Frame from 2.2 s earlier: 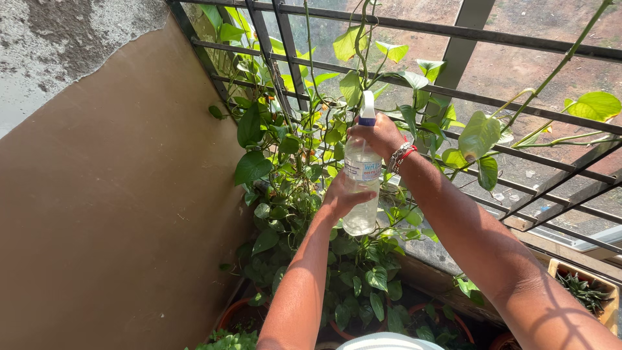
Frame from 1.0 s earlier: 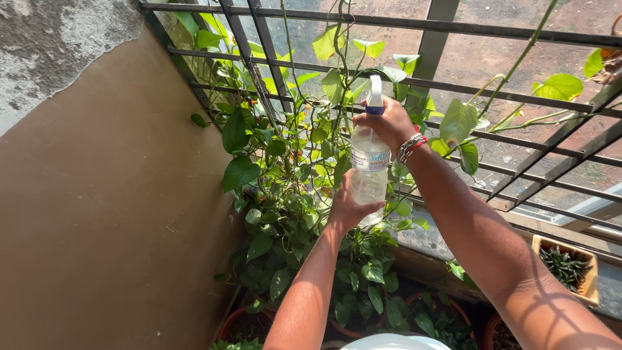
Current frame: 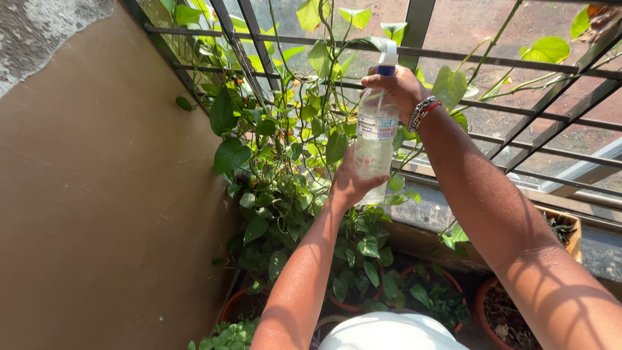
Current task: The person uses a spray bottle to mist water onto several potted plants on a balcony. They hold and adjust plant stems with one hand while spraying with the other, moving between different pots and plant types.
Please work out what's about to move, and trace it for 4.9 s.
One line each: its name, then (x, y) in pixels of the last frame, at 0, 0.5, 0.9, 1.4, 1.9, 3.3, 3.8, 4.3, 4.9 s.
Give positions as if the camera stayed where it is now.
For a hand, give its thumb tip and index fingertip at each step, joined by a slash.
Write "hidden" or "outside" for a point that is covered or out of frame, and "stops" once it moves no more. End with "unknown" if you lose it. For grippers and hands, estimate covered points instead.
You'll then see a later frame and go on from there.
clear spray bottle with white and blue nozzle: (377, 128) (409, 178) (418, 185) (403, 187) (341, 201) (340, 274) (337, 278) (339, 283) (354, 289)
left hand: (388, 178)/(360, 144) (408, 231)/(386, 184) (414, 239)/(392, 188) (404, 239)/(381, 194) (356, 238)/(332, 212) (353, 312)/(325, 286) (351, 317)/(322, 288) (353, 322)/(325, 292) (364, 331)/(344, 301)
right hand: (365, 80)/(368, 76) (411, 131)/(417, 114) (419, 139)/(425, 122) (401, 147)/(404, 131) (324, 169)/(329, 159) (327, 244)/(330, 235) (325, 249)/(329, 235) (326, 252)/(330, 240) (343, 253)/(351, 249)

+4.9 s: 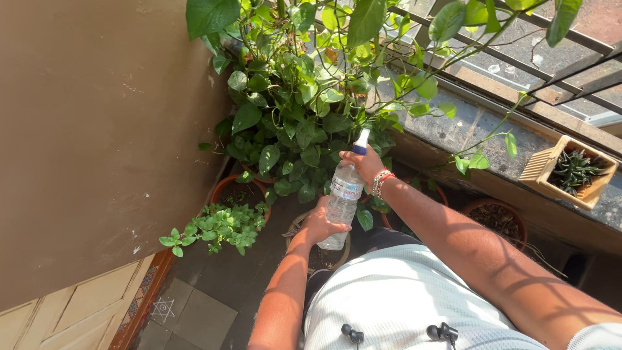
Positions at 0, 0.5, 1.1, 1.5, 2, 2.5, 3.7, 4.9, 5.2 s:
clear spray bottle with white and blue nozzle: (346, 192) (337, 201) (333, 200) (333, 199) (332, 196) (330, 193) (276, 139) (265, 136) (264, 137)
right hand: (343, 154)/(351, 151) (327, 165)/(336, 158) (322, 165)/(334, 154) (322, 164)/(330, 154) (321, 160)/(334, 147) (319, 159)/(333, 145) (246, 109)/(263, 83) (231, 107)/(241, 87) (232, 108)/(238, 90)

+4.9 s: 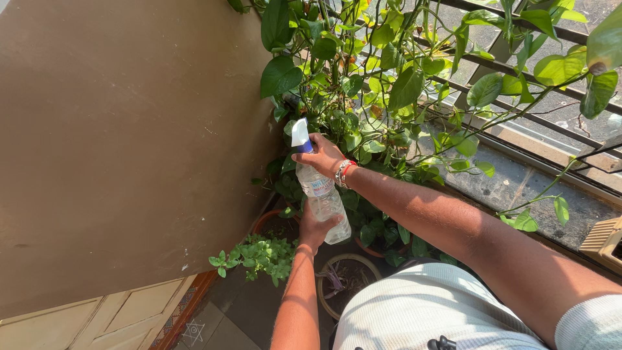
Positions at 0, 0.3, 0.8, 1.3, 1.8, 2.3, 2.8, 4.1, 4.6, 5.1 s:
clear spray bottle with white and blue nozzle: (318, 186) (317, 186) (317, 186) (336, 176) (343, 155) (301, 178) (258, 205) (258, 259) (321, 313) outside
left hand: (341, 218)/(323, 196) (341, 217)/(323, 195) (340, 217)/(322, 195) (354, 211)/(338, 185) (365, 187)/(342, 163) (333, 205)/(303, 186) (300, 219)/(266, 209) (289, 286)/(262, 262) outside/(317, 319) outside
right hand: (293, 158)/(303, 140) (294, 159)/(300, 142) (294, 159)/(303, 139) (316, 144)/(326, 131) (318, 124)/(326, 102) (268, 154)/(270, 138) (213, 196)/(212, 176) (224, 245)/(230, 225) (301, 295)/(308, 273) (279, 340)/(278, 307)

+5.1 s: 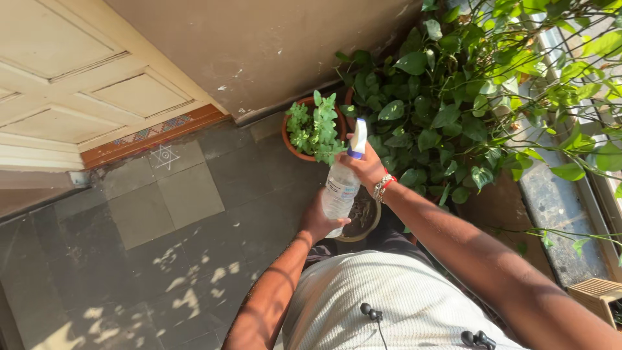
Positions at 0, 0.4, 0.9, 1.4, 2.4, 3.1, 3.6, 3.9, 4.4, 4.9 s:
clear spray bottle with white and blue nozzle: (343, 183) (317, 172) (317, 170) (314, 173) (391, 201) (408, 207) (411, 208) (420, 197) (463, 148) (466, 135)
left hand: (349, 221)/(331, 186) (335, 206)/(312, 182) (338, 203)/(314, 183) (336, 206)/(313, 187) (375, 234)/(371, 200) (390, 240)/(387, 204) (393, 240)/(388, 201) (406, 233)/(399, 195) (445, 186)/(437, 149) (452, 174)/(437, 139)
right hand: (340, 158)/(348, 136) (303, 142)/(308, 127) (295, 140)/(297, 132) (292, 144)/(298, 134) (410, 171)/(412, 170) (428, 179)/(430, 179) (432, 178)/(433, 178) (440, 167)/(442, 165) (491, 116)/(497, 117) (489, 99)/(482, 104)

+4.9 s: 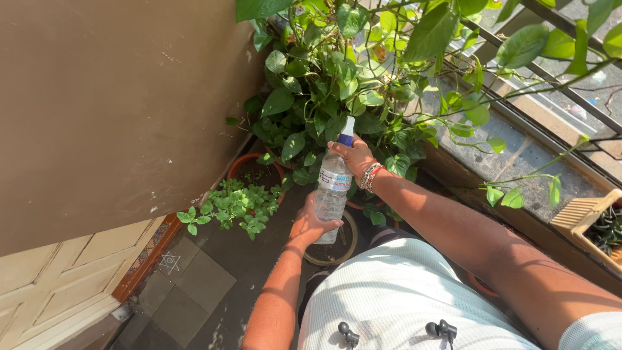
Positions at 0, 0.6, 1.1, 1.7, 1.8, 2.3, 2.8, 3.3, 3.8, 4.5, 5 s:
clear spray bottle with white and blue nozzle: (334, 181) (300, 161) (283, 162) (285, 156) (285, 156) (288, 153) (293, 152) (299, 150) (274, 119) (181, 119) (193, 133)
left hand: (340, 225)/(317, 191) (320, 201)/(294, 175) (308, 200)/(281, 175) (309, 195)/(281, 169) (309, 194)/(281, 168) (310, 191)/(281, 166) (313, 189)/(286, 160) (315, 188)/(292, 156) (304, 159)/(272, 131) (243, 138)/(182, 122) (247, 148)/(194, 131)
right hand: (330, 143)/(334, 142) (280, 125)/(287, 123) (258, 129)/(268, 118) (259, 123)/(271, 114) (259, 125)/(271, 113) (261, 120)/(273, 117) (272, 115)/(286, 111) (280, 116)/(297, 112) (273, 87)/(283, 44) unknown

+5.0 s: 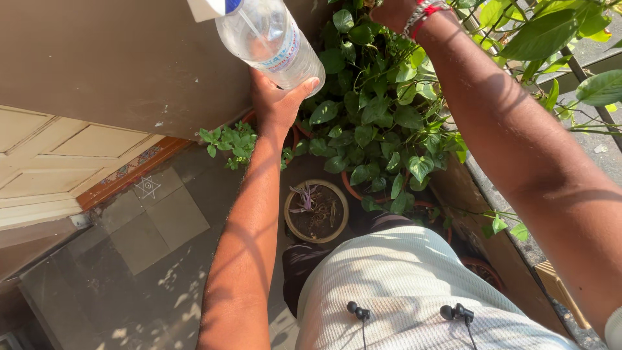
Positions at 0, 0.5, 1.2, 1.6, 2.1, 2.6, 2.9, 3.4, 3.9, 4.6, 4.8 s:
clear spray bottle with white and blue nozzle: (272, 45) (275, 81) (254, 195) (293, 226) (235, 284) (255, 287) (280, 295) (314, 255) (319, 260) (328, 274) (326, 273)
square yellow pot with aloe plant: hidden hidden (349, 287) (349, 287) (349, 287) (349, 287) (349, 287) (343, 274) (343, 266) (356, 263) (356, 263)
left hand: (316, 81)/(272, 44) (314, 113)/(272, 75) (289, 231)/(277, 191) (313, 269)/(307, 222) (263, 326)/(256, 281) (274, 333)/(276, 296) (298, 314)/(296, 284) (326, 268)/(326, 246) (331, 273)/(332, 252) (310, 291)/(316, 270) (308, 289)/(315, 267)
right hand: (361, 18)/(372, 4) (373, 39)/(378, 31) (401, 271)/(426, 248) (404, 345)/(437, 332) outside/(373, 341) outside/(356, 349) (324, 320)/(331, 320) (336, 297)/(344, 300) (330, 283)/(337, 291) (335, 275)/(348, 266) (337, 263)/(346, 259)

